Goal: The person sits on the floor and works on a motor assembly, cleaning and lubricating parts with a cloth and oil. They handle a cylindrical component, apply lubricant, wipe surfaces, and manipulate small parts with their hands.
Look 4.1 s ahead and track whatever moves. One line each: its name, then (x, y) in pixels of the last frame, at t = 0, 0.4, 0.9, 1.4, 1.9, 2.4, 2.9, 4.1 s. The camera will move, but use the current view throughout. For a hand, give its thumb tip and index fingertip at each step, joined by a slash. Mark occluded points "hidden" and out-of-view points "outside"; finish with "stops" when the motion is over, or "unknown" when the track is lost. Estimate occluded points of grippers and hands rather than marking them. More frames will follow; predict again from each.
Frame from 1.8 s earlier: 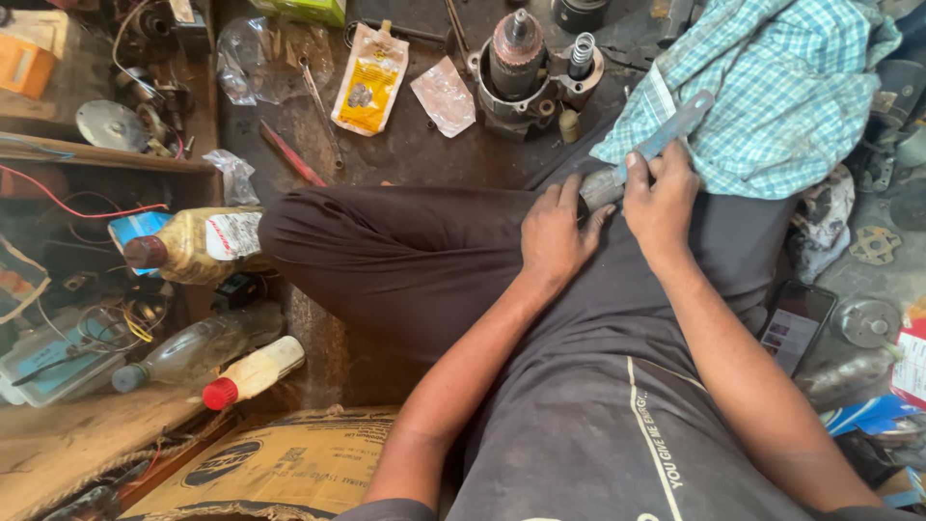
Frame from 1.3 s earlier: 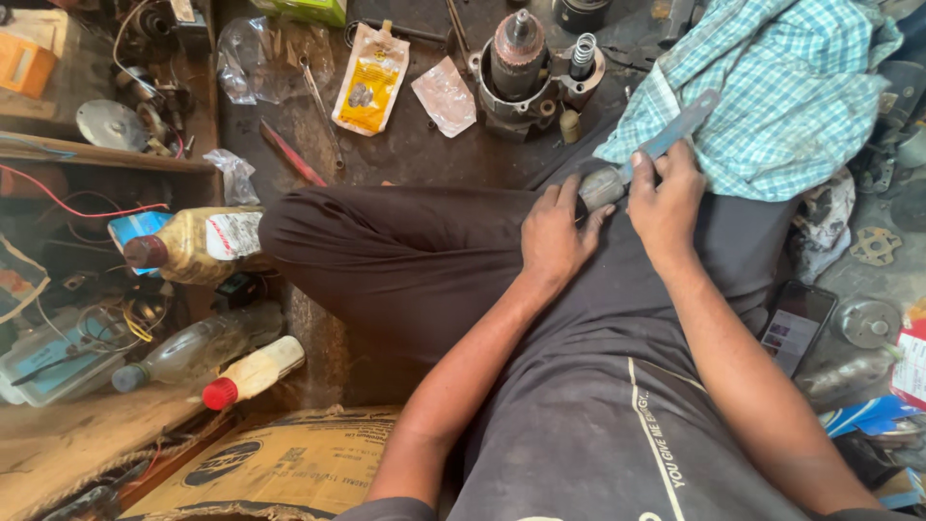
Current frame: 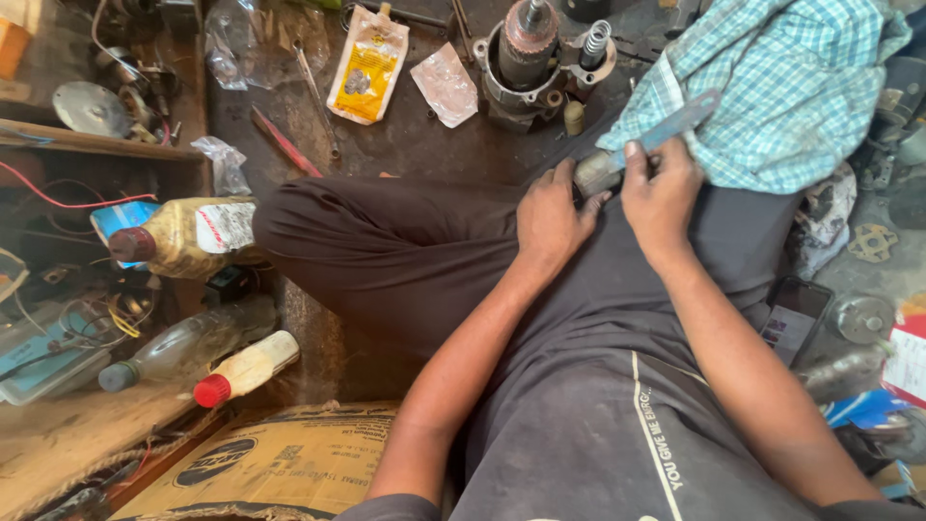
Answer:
blue hacksaw blade piece: (666, 130) (623, 145) (626, 139) (624, 140) (615, 148) (650, 135) (661, 127) (653, 139)
right hand: (617, 153)/(634, 163) (611, 157)/(625, 162) (612, 153)/(629, 160) (611, 153)/(627, 160) (591, 173)/(605, 173) (607, 158)/(617, 159) (613, 152)/(623, 155) (627, 158)/(636, 161)

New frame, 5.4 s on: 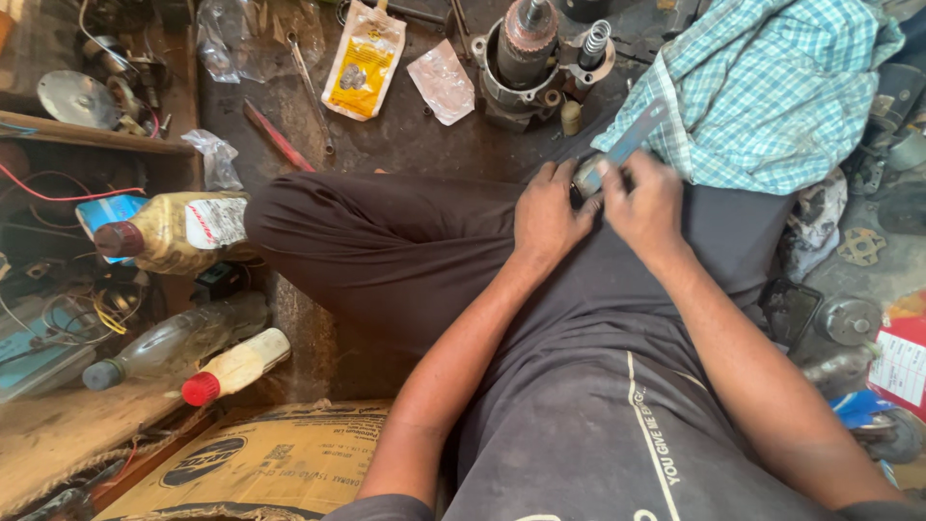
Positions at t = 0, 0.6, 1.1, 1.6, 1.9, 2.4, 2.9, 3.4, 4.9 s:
blue hacksaw blade piece: (628, 143) (637, 142) (620, 148) (624, 146) (654, 134) (657, 136) (664, 128) (640, 145) (618, 158)
right hand: (609, 158)/(621, 160) (604, 161)/(614, 166) (601, 164)/(613, 167) (610, 160)/(622, 168) (611, 162)/(622, 168) (611, 161)/(622, 166) (613, 158)/(624, 166) (613, 166)/(625, 176) (594, 177)/(613, 185)

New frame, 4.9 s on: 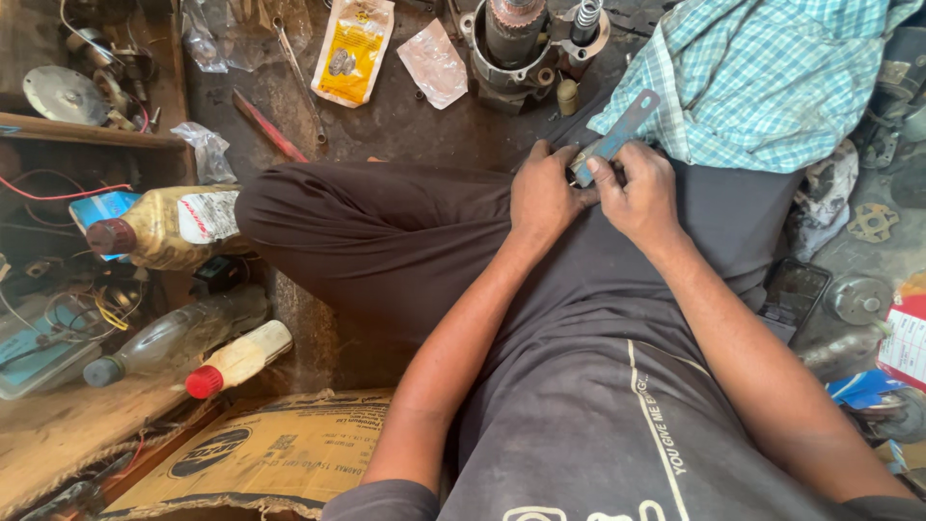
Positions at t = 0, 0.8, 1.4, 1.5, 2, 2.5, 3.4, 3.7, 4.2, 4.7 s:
blue hacksaw blade piece: (618, 135) (650, 118) (634, 123) (641, 121) (643, 139) (628, 212) (619, 190) (620, 184) hidden hidden
left hand: (600, 190)/(578, 146) (599, 193)/(576, 145) (597, 190)/(573, 143) (597, 188)/(572, 144) (600, 180)/(574, 137) (595, 184)/(571, 135) (610, 187)/(572, 163) stops
right hand: (593, 155)/(613, 163) (608, 144)/(619, 150) (604, 145)/(615, 149) (600, 148)/(612, 153) (613, 150)/(630, 147) (600, 219)/(616, 191) (616, 197)/(615, 166) (616, 189)/(614, 163) stops

